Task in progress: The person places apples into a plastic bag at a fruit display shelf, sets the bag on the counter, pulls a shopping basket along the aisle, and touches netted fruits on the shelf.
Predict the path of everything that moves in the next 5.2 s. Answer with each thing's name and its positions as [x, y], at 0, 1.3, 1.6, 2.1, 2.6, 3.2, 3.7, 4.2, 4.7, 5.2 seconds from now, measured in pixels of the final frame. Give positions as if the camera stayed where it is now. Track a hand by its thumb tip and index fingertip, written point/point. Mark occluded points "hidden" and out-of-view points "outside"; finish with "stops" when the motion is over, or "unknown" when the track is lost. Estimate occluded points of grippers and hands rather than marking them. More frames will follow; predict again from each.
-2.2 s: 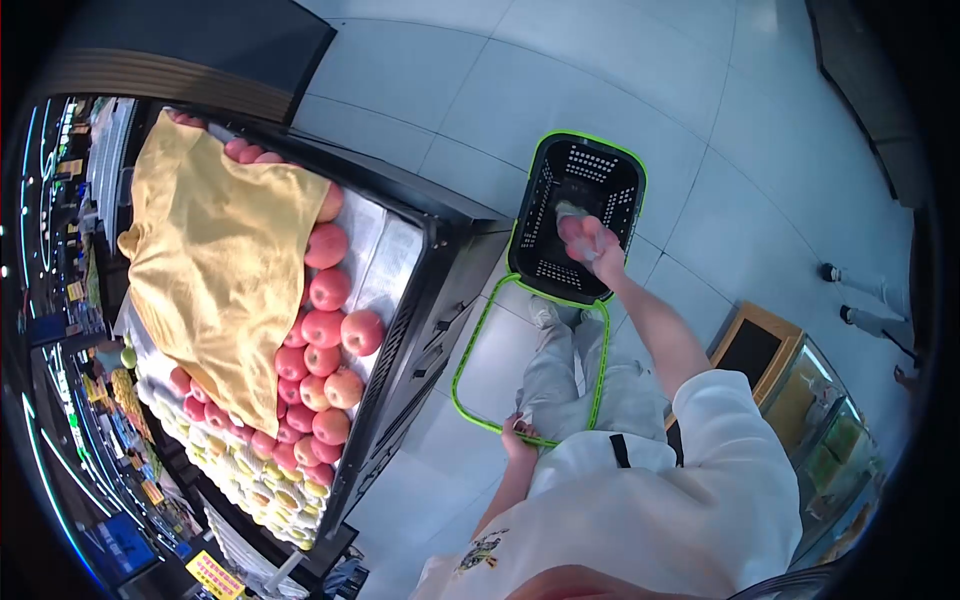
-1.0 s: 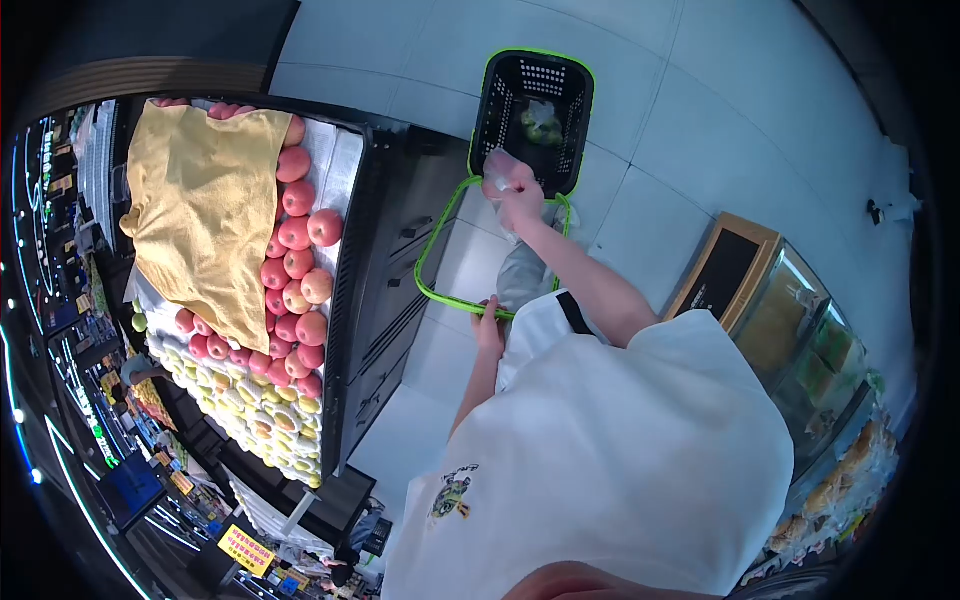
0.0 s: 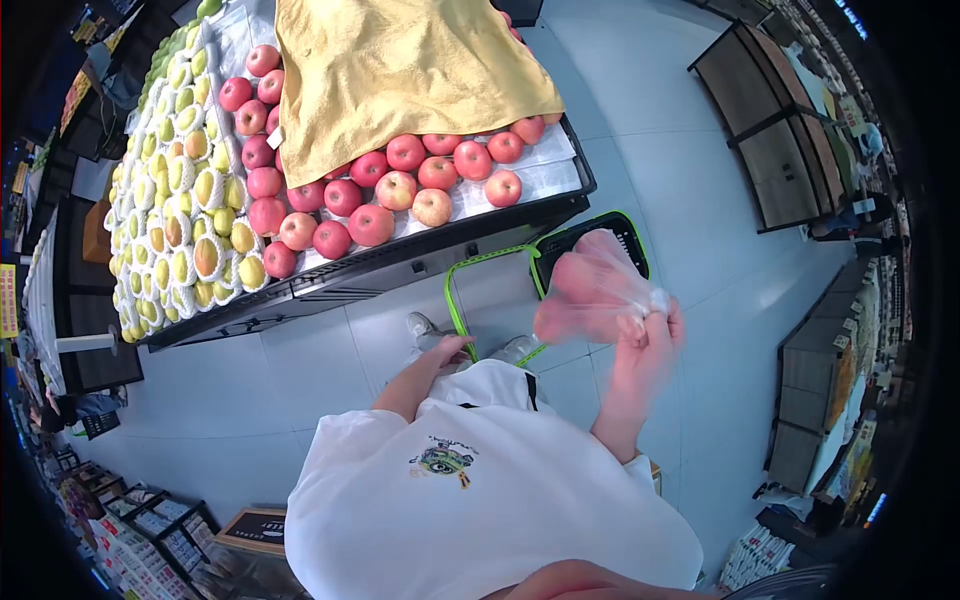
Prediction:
clear plastic bag: [593, 289] [275, 259] [210, 234] [180, 184] [212, 166] [237, 163] [244, 168] [242, 160] [234, 169] [220, 172]
left hand: [474, 338]/[470, 343] [301, 373]/[311, 369] [241, 309]/[252, 303] [197, 225]/[198, 194] [245, 197]/[218, 184] [274, 205]/[248, 195] [265, 213]/[227, 204] [227, 187]/[226, 181] [198, 207]/[174, 194] [220, 188]/[218, 187]
right hand: [643, 311]/[657, 320] [266, 187]/[265, 180] [196, 170]/[189, 162] [157, 154]/[153, 154] [186, 158]/[181, 155] [231, 167]/[227, 163] [258, 190]/[260, 151] [266, 205]/[266, 179] [257, 158]/[267, 138] [226, 148]/[238, 115]

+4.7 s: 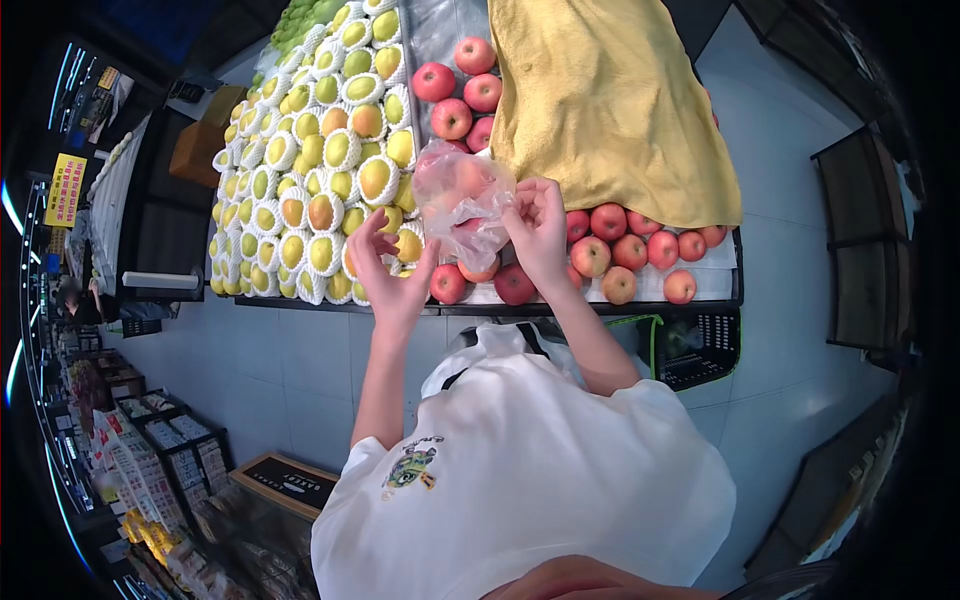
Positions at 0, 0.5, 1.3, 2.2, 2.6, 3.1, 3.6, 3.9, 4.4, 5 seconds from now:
clear plastic bag: [462, 202] [441, 198] [461, 207] [455, 207] [458, 207] [460, 207] [458, 195] [481, 209] stops
red apple: hidden hidden hidden hidden [460, 193] [468, 204] [489, 248] [534, 273] [735, 288] [733, 282]
left hand: [411, 238]/[383, 214] [432, 214]/[429, 211] [439, 236]/[445, 203] [463, 229]/[461, 197] [463, 231]/[463, 198] [454, 203]/[457, 183] [475, 265]/[470, 220] [523, 302]/[522, 269] [462, 218]/[461, 221] [462, 222]/[460, 219]
right hand: [502, 207]/[520, 188] [475, 186]/[499, 151] [493, 300]/[496, 292] [533, 291]/[535, 282] [536, 292]/[538, 282] [518, 277]/[517, 262] [543, 237]/[490, 242] [570, 265]/[537, 250] [726, 277]/[746, 286] [721, 275]/[746, 282]

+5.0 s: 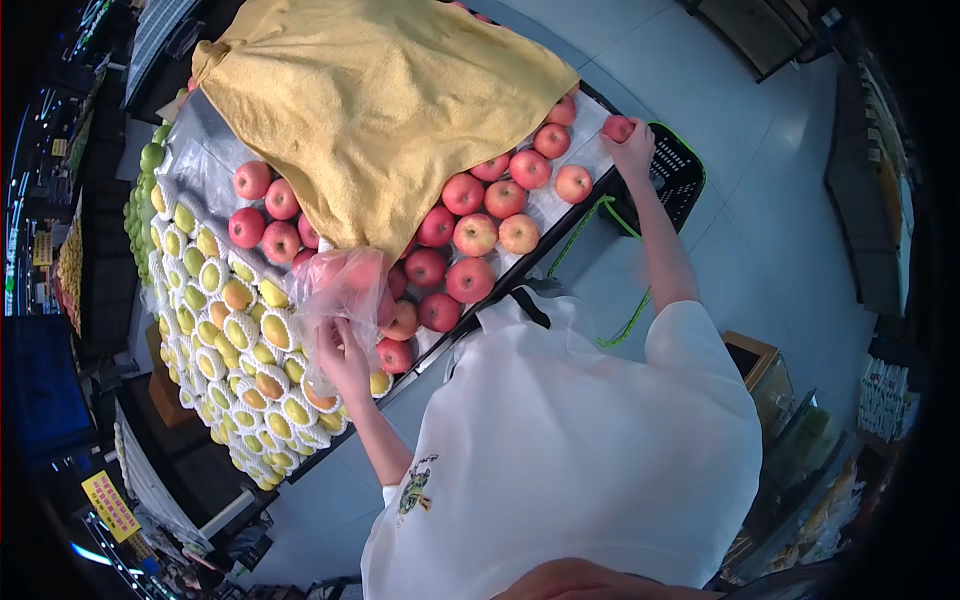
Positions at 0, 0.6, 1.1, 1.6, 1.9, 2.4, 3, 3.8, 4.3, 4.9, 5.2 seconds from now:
clear plastic bag: [342, 303] [340, 304] [352, 310] [358, 313] [360, 315] [354, 317] [329, 316] [351, 313] [356, 312] [353, 315] [348, 315]
red apple: hidden hidden hidden hidden hidden [355, 295] [327, 344] [517, 195] [603, 151] [597, 157] [598, 158]
left hand: [340, 321]/[340, 318] [352, 315]/[342, 302] [375, 271]/[346, 262] [392, 276]/[373, 267] [398, 280]/[371, 271] [374, 289]/[359, 267] [290, 329]/[340, 323] [341, 311]/[357, 308] [343, 314]/[346, 302] [348, 327]/[338, 309] [338, 311]/[324, 297]
right hand: [602, 136]/[629, 120] [553, 171]/[567, 146] [397, 295]/[393, 265] [396, 271]/[388, 253] [400, 267]/[388, 253] [401, 256]/[402, 243] [407, 281]/[407, 266] [499, 215]/[534, 170] [584, 148]/[624, 150] [589, 152]/[625, 154] [451, 235]/[460, 214]

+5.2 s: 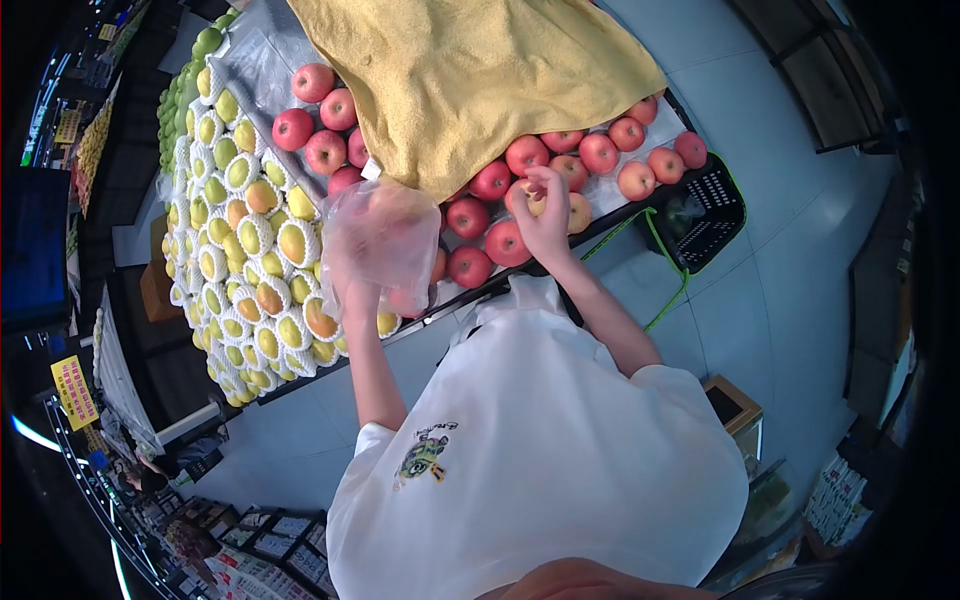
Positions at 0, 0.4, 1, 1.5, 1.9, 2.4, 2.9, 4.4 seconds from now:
clear plastic bag: [381, 243] [381, 244] [375, 239] [369, 240] [386, 247] [404, 240] [394, 244] [362, 261]
red apple: hidden hidden [398, 266] [398, 288] [477, 257] [676, 142] [671, 111] [672, 113]
left hand: [372, 236]/[360, 218] [414, 217]/[402, 202] [376, 246]/[375, 227] [356, 269]/[426, 272] [500, 299]/[468, 234] [455, 273]/[432, 236] [410, 278]/[397, 264] [339, 256]/[325, 240]
right hand: [514, 191]/[529, 173] [422, 260]/[430, 212] [422, 266]/[434, 201] [453, 307]/[446, 260] [480, 292]/[485, 228] [655, 144]/[697, 135] [665, 125]/[672, 95] [408, 269]/[410, 212]

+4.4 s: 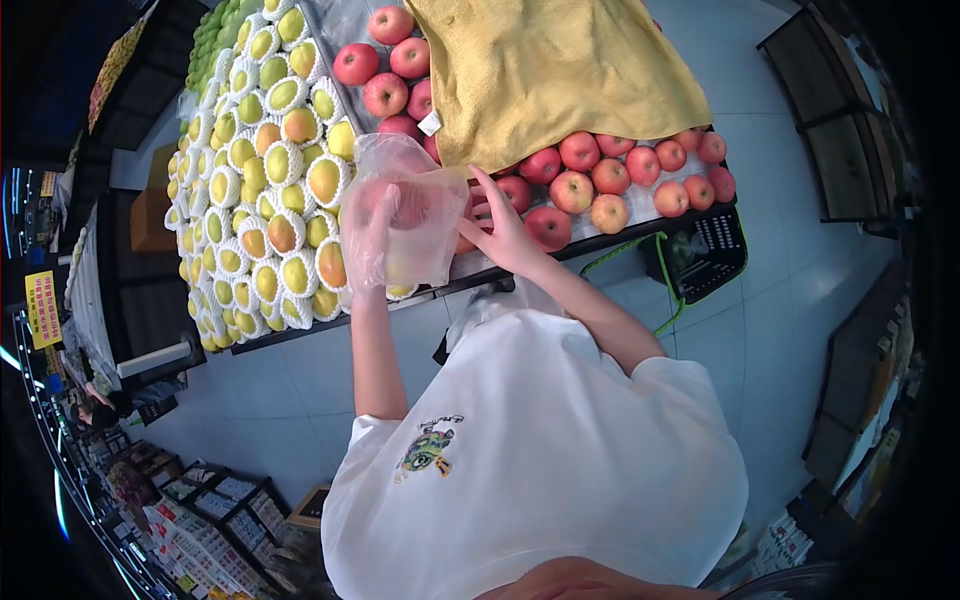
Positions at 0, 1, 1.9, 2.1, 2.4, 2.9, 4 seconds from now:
clear plastic bag: [402, 210] [415, 227] stops
red apple: [396, 202] [483, 304] [668, 230] [661, 215] [650, 210] [640, 206] [642, 204]
left hand: [394, 193]/[375, 177] [477, 357]/[466, 253] [615, 273]/[608, 258] [611, 226]/[638, 207] [601, 225]/[627, 211] [600, 227]/[619, 198] [503, 292]/[500, 288]
right hand: [457, 226]/[472, 170] [507, 307]/[508, 272] [656, 235]/[687, 213] [658, 229]/[679, 195] [652, 226]/[659, 187] [645, 228]/[645, 188] [585, 227]/[591, 192]

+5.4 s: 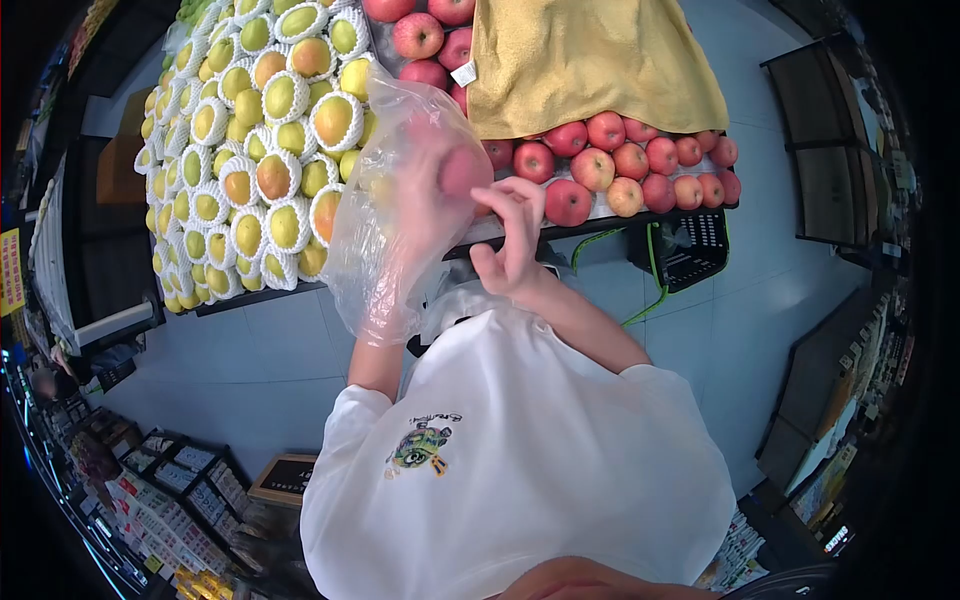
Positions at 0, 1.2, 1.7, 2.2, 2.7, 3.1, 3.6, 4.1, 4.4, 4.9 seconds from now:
clear plastic bag: [402, 202] [264, 141] [315, 146] stops
red apple: [461, 172] [383, 331] [510, 271] [588, 242] [617, 195] [568, 174] [427, 76] outside outside outside
left hand: [480, 187]/[460, 139] [426, 351]/[362, 295] [508, 298]/[511, 245] [574, 278]/[577, 210] [590, 245]/[589, 169] [577, 229]/[507, 150] [447, 182]/[389, 144] [428, 231]/[414, 214] [433, 237]/[427, 223] [367, 249]/[346, 235]
right hand: [467, 241]/[488, 185] [370, 78]/[412, 46] [526, 234]/[504, 231] [587, 232]/[572, 217] [597, 219]/[608, 166] [566, 229]/[574, 131] [435, 104]/[428, 50] outside outside [406, 7]/outside

